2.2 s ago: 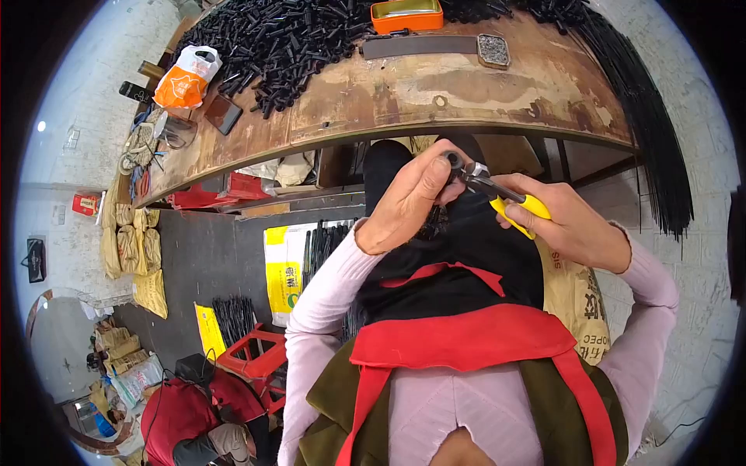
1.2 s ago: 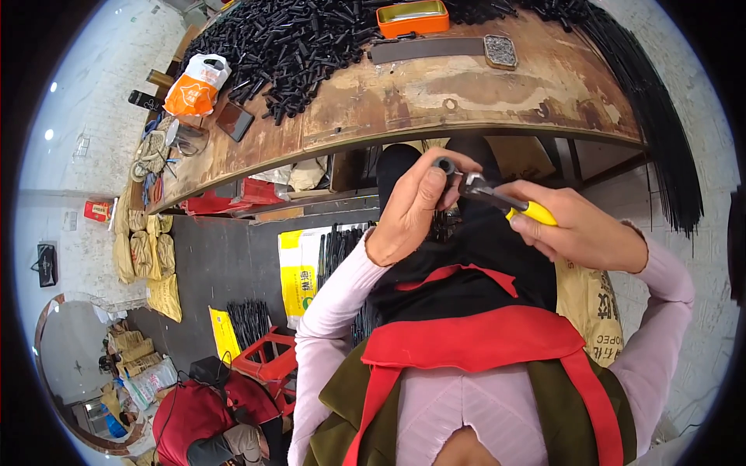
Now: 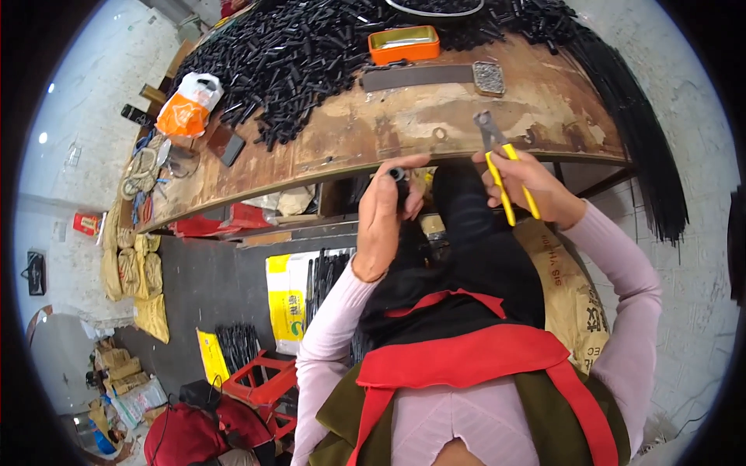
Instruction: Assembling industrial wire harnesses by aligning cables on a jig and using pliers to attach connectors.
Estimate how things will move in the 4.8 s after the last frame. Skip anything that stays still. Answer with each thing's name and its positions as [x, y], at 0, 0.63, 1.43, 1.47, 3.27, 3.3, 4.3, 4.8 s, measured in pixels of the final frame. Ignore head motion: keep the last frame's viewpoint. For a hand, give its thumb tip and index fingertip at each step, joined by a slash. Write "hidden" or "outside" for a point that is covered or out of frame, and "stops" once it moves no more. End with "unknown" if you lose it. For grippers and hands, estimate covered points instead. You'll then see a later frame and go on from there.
yellow-handled pliers: [500, 161] [478, 232] [445, 242] [458, 228] [425, 232] [437, 225] [480, 75] [491, 59]
black rib bundle with plastic cap: [408, 210] [424, 226] [411, 220] [406, 218] [404, 199] [399, 198] [399, 185] [390, 190]
left hand: [386, 176]/[420, 161] [405, 185]/[442, 193] [390, 200]/[421, 206] [384, 200]/[416, 207] [373, 174]/[416, 187] [369, 172]/[414, 187] [367, 148]/[402, 143] [363, 153]/[403, 146]
right hand: [495, 154]/[477, 165] [483, 238]/[459, 243] [453, 234]/[433, 247] [457, 223]/[436, 234] [432, 227]/[411, 246] [434, 224]/[412, 243] [495, 83]/[493, 77] [492, 68]/[497, 64]

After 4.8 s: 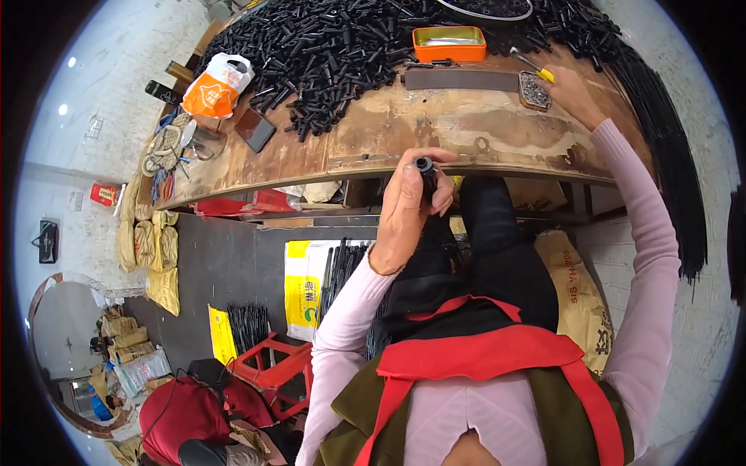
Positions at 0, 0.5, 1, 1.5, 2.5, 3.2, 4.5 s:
yellow-handled pliers: [539, 70] [549, 133] [558, 208] [553, 220] [533, 243] [528, 239] [589, 139]
black rib bundle with plastic cap: [432, 204] [463, 247] [475, 256] [473, 253] [458, 238] [468, 245] [230, 213]
left hand: [411, 164]/[449, 158] [461, 212]/[481, 200] [472, 221]/[501, 198] [469, 218]/[498, 198] [448, 191]/[483, 180] [468, 208]/[487, 214] [87, 128]/[117, 88]
right hand: [539, 80]/[544, 75] [527, 140]/[518, 141] [503, 226]/[511, 212] [499, 231]/[503, 215] [523, 252]/[524, 253] [526, 247]/[516, 230] [583, 149]/[595, 143]

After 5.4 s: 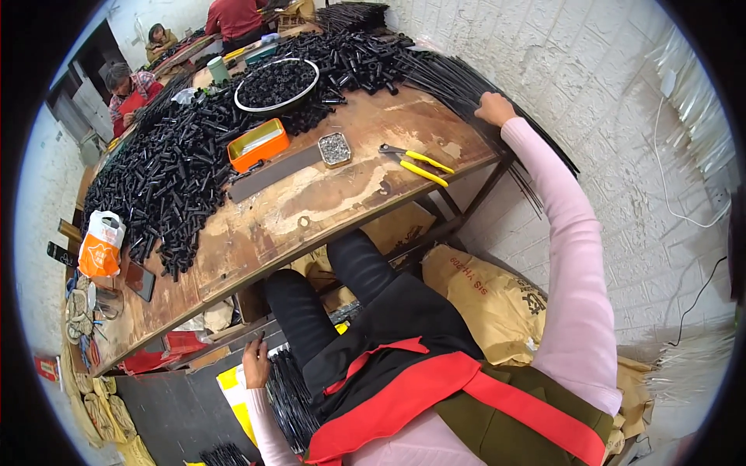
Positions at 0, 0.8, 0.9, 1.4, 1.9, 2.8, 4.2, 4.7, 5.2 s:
bundle of thin black ribs: hidden [469, 58] [478, 36] [290, 73] [206, 206] [260, 263] [263, 253] [274, 260] [292, 247]
left hand: [261, 343]/[258, 334] [266, 341]/[261, 329] [276, 323]/[273, 308] [303, 156]/[324, 166] [226, 284]/[252, 279] [249, 263]/[279, 244] [230, 225]/[265, 209] [262, 250]/[294, 237] [245, 213]/[286, 206]
right hand: [479, 111]/[484, 107] [452, 58]/[471, 63] [457, 30]/[475, 39] [275, 54]/[267, 85] [203, 42]/[192, 76] [237, 152]/[225, 141] [210, 154]/[199, 183] [222, 193]/[211, 208] [308, 296]/[297, 294]

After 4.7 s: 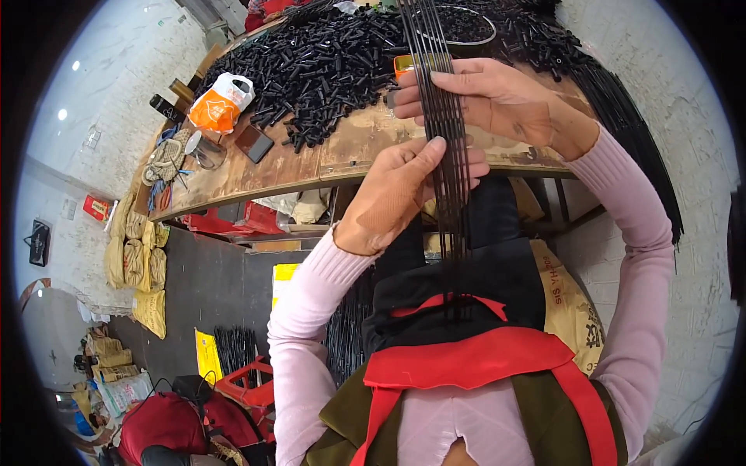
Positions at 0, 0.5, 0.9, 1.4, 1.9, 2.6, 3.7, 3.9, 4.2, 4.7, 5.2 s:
bundle of thin black ribs: [446, 151] [443, 160] [436, 146] [435, 138] [434, 110] [430, 111] [433, 127] [430, 127] [430, 130] [430, 131] [437, 143]
thin silver wire: hidden hidden hidden hidden hidden hidden [450, 100] [454, 97] [451, 101] [444, 97] [445, 153]
left hand: [440, 137]/[465, 145] [407, 114]/[445, 126] [411, 148]/[416, 144] [430, 129]/[432, 107] [441, 132]/[445, 106] [440, 123]/[442, 104] [440, 114]/[445, 101] [437, 110]/[442, 97] [432, 110]/[437, 97] [435, 116]/[437, 98] [446, 190]/[456, 139]
right hand: [435, 71]/[404, 82] [443, 206]/[432, 201] [431, 166]/[423, 161] [433, 176]/[425, 166] [447, 102]/[451, 103] [443, 65]/[441, 59] [478, 114]/[455, 89] [491, 106]/[471, 82] [502, 112]/[474, 89] [492, 115]/[463, 98] [461, 80]/[454, 70]

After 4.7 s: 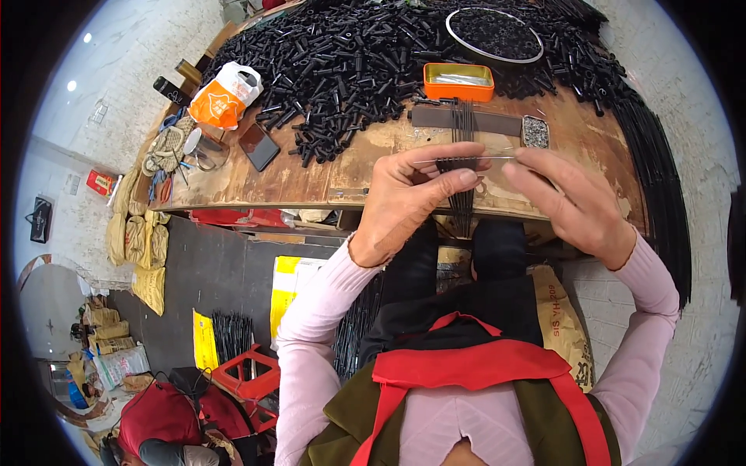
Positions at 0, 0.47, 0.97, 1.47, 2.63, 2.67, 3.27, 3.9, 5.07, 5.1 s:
bundle of thin black ribs: [462, 192] [463, 172] [463, 170] [464, 171] [463, 173] [463, 173] [464, 173] [464, 171] [458, 218] [459, 218]
thin silver wire: [487, 157] [470, 183] [487, 254] [470, 260] [472, 250] [473, 250] [474, 247] [484, 241] [419, 351] [420, 351]
left hand: [470, 175]/[476, 148] [464, 227]/[484, 176] [448, 214]/[494, 182] [446, 206]/[488, 180] [443, 215]/[487, 178] [444, 215]/[487, 178] [446, 209]/[488, 179] [453, 220]/[487, 179] [442, 223]/[483, 190] [442, 223]/[483, 190]
right hand: [539, 188]/[513, 170] [499, 105]/[493, 91] [463, 77]/[463, 76] [499, 122]/[482, 105] [500, 122]/[483, 105] [499, 122]/[482, 105] [480, 112]/[475, 103] [460, 78]/[461, 76] [495, 120]/[481, 108] [495, 120]/[481, 108]

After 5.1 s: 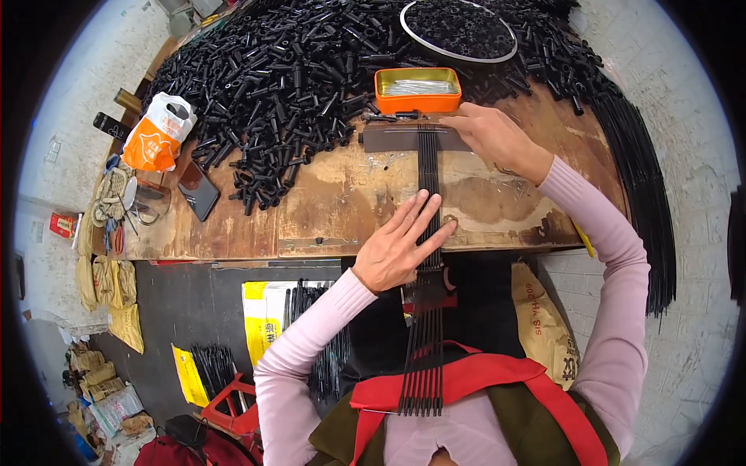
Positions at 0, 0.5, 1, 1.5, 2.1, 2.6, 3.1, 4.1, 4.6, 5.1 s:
bundle of thin black ribs: [429, 266] [428, 266] [431, 261] [431, 262] [429, 259] [502, 250] [487, 403] [442, 280] [445, 258] [446, 255]
thin silver wire: [402, 412] [398, 416] [413, 401] [420, 400] [459, 343] hidden hidden hidden hidden hidden
left hand: [410, 258]/[454, 221] [408, 258]/[452, 222] [411, 250]/[456, 219] [410, 251]/[457, 219] [411, 225]/[428, 179] [459, 181]/[476, 207] [457, 268]/[451, 264] [420, 335]/[425, 311] [340, 93]/[335, 97] [291, 91]/[288, 75]
right hand: [465, 134]/[447, 120] [467, 136]/[449, 122] [449, 123]/[443, 117] [443, 126]/[435, 117] [474, 263]/[440, 196] [604, 108]/[544, 100] [564, 361]/[600, 365] [437, 295]/[427, 296] [429, 271]/[429, 265] [433, 269]/[430, 263]

